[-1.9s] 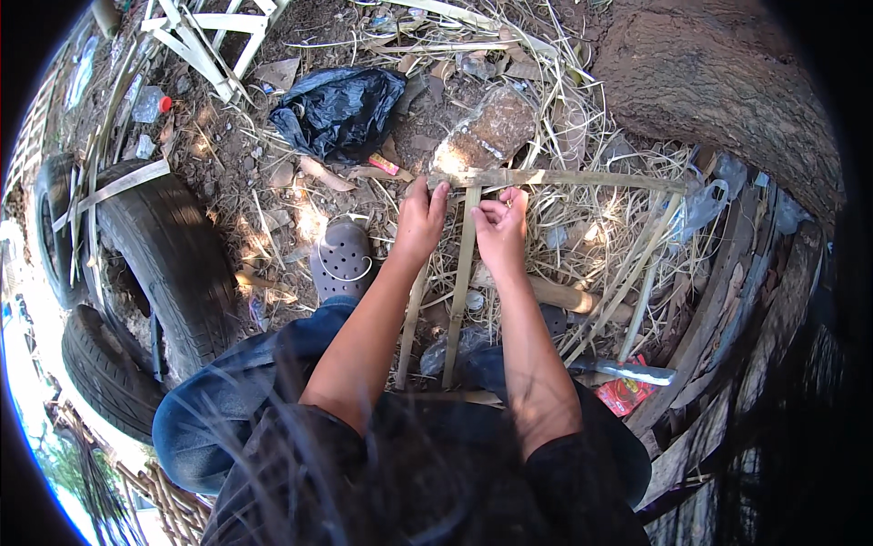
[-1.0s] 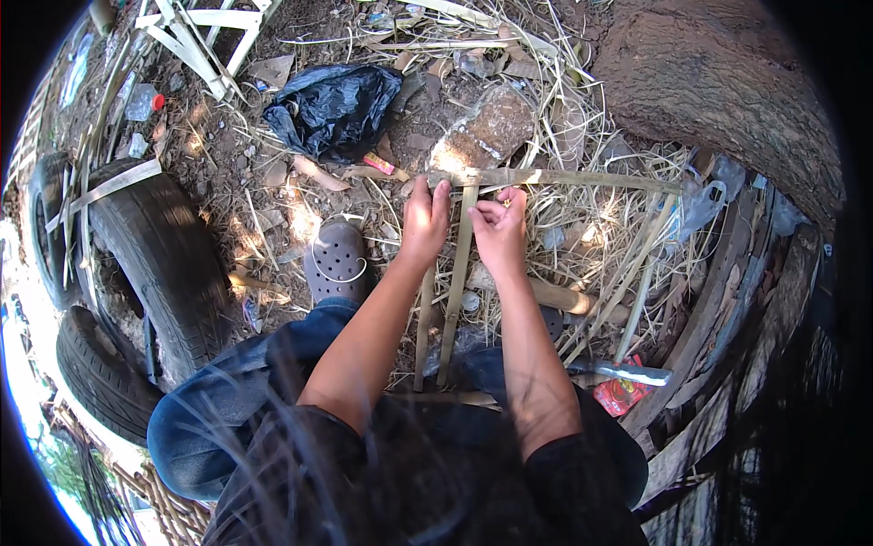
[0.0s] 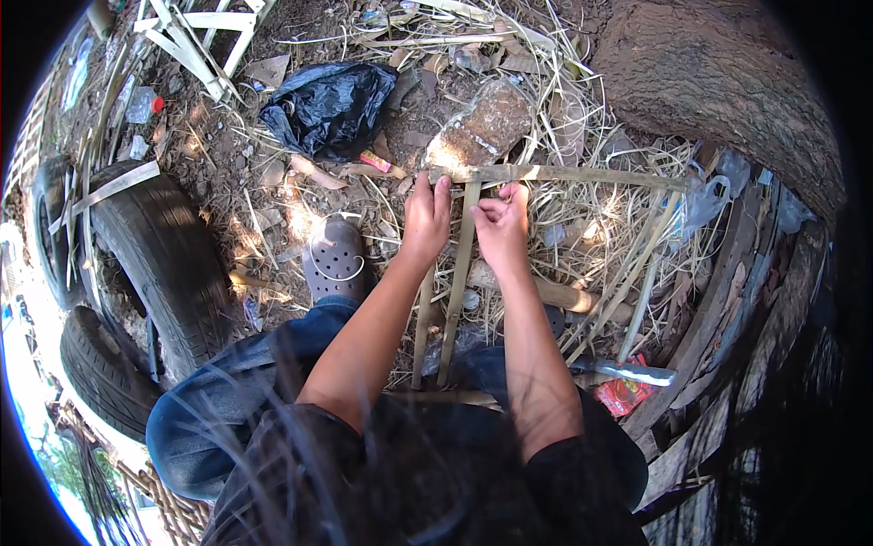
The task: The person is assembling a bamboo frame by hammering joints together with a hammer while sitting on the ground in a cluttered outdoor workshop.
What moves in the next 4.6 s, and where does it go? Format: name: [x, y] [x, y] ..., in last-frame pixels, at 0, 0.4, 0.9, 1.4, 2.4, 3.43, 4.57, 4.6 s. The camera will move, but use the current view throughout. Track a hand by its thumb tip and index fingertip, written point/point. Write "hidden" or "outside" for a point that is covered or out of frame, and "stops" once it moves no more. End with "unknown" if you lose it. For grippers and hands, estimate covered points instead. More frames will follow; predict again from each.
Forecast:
bamboo slat frame: [546, 173] [546, 173] [545, 174] [551, 172] [566, 172] [564, 171] [554, 173] [552, 172]
hammer with pale handle: [640, 303] [640, 303] [640, 303] [640, 303] [640, 303] [663, 316] [551, 206] [551, 205]
left hand: [444, 179]/[438, 189] [444, 178]/[438, 191] [448, 178]/[439, 190] [460, 177]/[450, 188] [463, 177]/[453, 182] [461, 173]/[441, 191] [472, 176]/[456, 180] [473, 177]/[457, 179]
right hand: [480, 216]/[502, 202] [482, 209]/[503, 204] [481, 212]/[506, 202] [478, 209]/[504, 201] [536, 240]/[541, 221] [638, 341]/[634, 345] [559, 259]/[572, 254] [559, 259]/[571, 255]

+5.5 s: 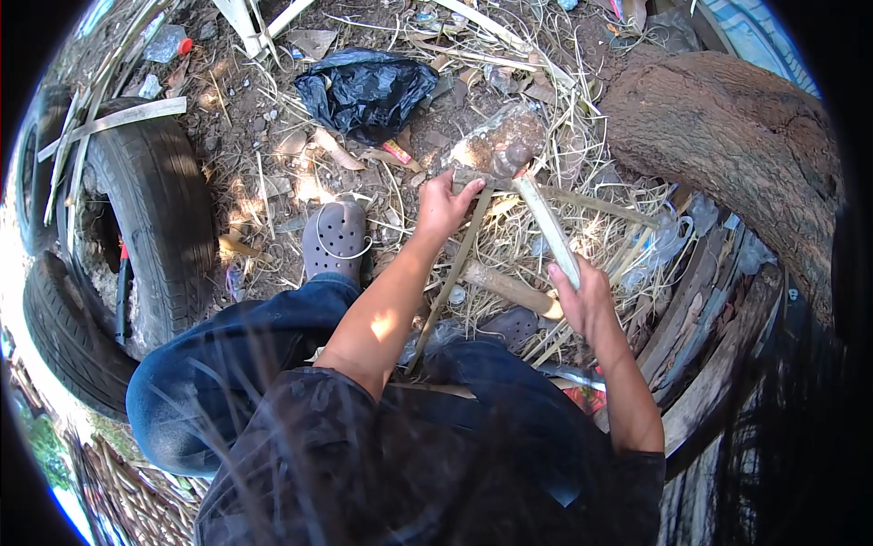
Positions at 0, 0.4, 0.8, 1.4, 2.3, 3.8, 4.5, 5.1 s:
hammer with pale handle: [544, 221] [537, 219] [563, 223] [571, 225] [540, 214] [525, 213] [544, 205] [542, 217]
left hand: [479, 182]/[465, 182] [475, 182]/[464, 180] [471, 191]/[444, 193] [470, 245]/[454, 236] [461, 230]/[458, 241] [466, 226]/[465, 240] stops
right hand: [553, 266]/[561, 262] [548, 268]/[555, 262] [562, 272]/[563, 264] [570, 272]/[567, 271] [549, 267]/[554, 265] [542, 264]/[546, 261] [554, 262]/[550, 259] [545, 270]/[542, 268]

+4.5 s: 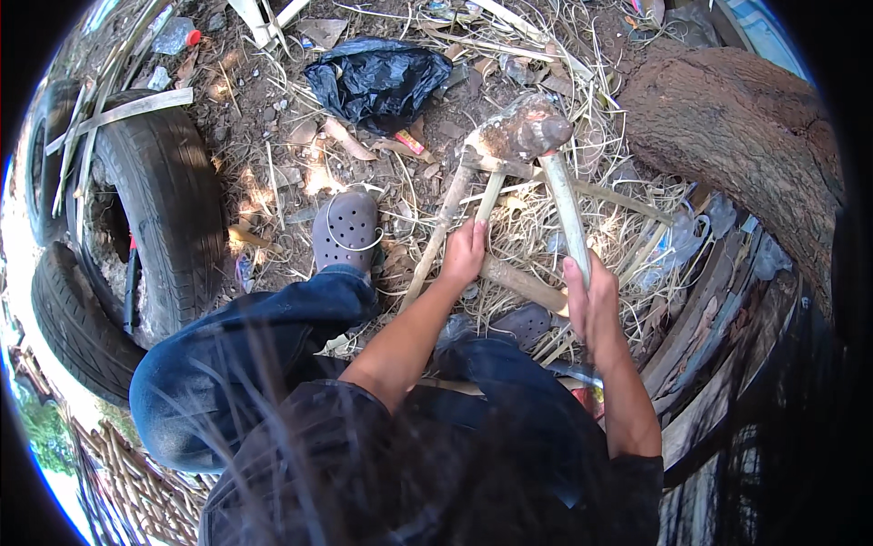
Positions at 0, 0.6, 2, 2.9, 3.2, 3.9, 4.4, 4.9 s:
bamboo slat frame: [562, 182] [566, 178] [569, 171] [564, 171] [564, 169] [562, 173] [604, 282] [648, 334]
hammer with pale handle: [565, 201] [566, 214] [562, 206] [545, 214] [537, 218] [589, 247] [652, 329] [627, 377]
left hand: [482, 220]/[482, 235] [481, 217]/[480, 235] [480, 213]/[481, 231] [485, 212]/[485, 233] [483, 213]/[483, 234] [484, 221]/[484, 241] [564, 337]/[567, 317] [593, 399]/[602, 379]
right hand: [573, 260]/[569, 257] [563, 268]/[560, 266] [566, 258]/[563, 258] [558, 263]/[559, 258] [551, 271]/[553, 263] [595, 298]/[599, 294] [624, 353]/[622, 361] [641, 350]/[651, 344]

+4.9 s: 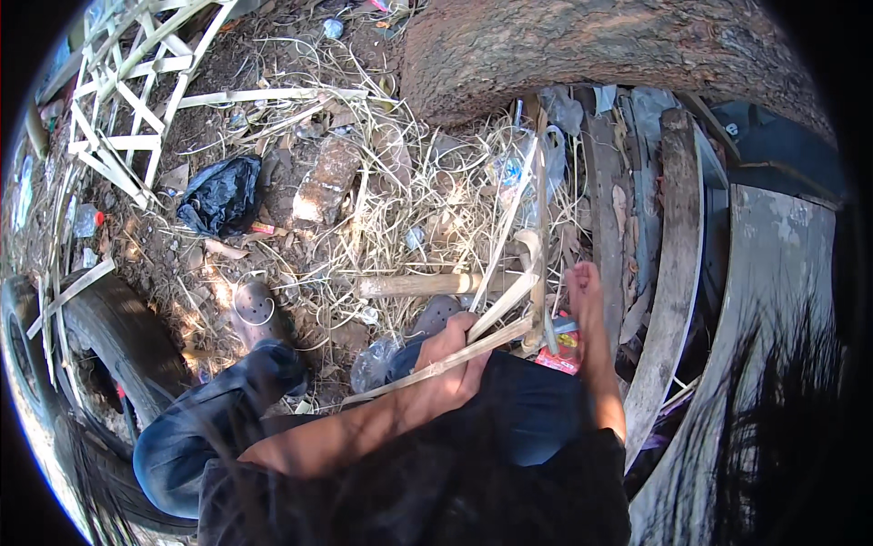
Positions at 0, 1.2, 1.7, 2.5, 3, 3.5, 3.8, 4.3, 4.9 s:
bamboo slat frame: [539, 259] [455, 152] [386, 138] [386, 134] [386, 134] [400, 140] [388, 142] [384, 135] [388, 133]
left hand: [479, 344]/[476, 321] [313, 470]/[301, 406] [265, 402]/[250, 345] [263, 395]/[258, 343] [280, 401]/[264, 358] [318, 336]/[292, 308] [327, 286]/[324, 284] [329, 294]/[330, 282] [311, 299]/[307, 297]
right hand: [563, 277]/[571, 266] [402, 246]/[398, 204] [317, 232]/[320, 216] [317, 289]/[305, 253] [391, 507]/[367, 487] [346, 290]/[356, 277] [335, 297]/[334, 288] [340, 294]/[339, 286] [336, 291]/[339, 276]

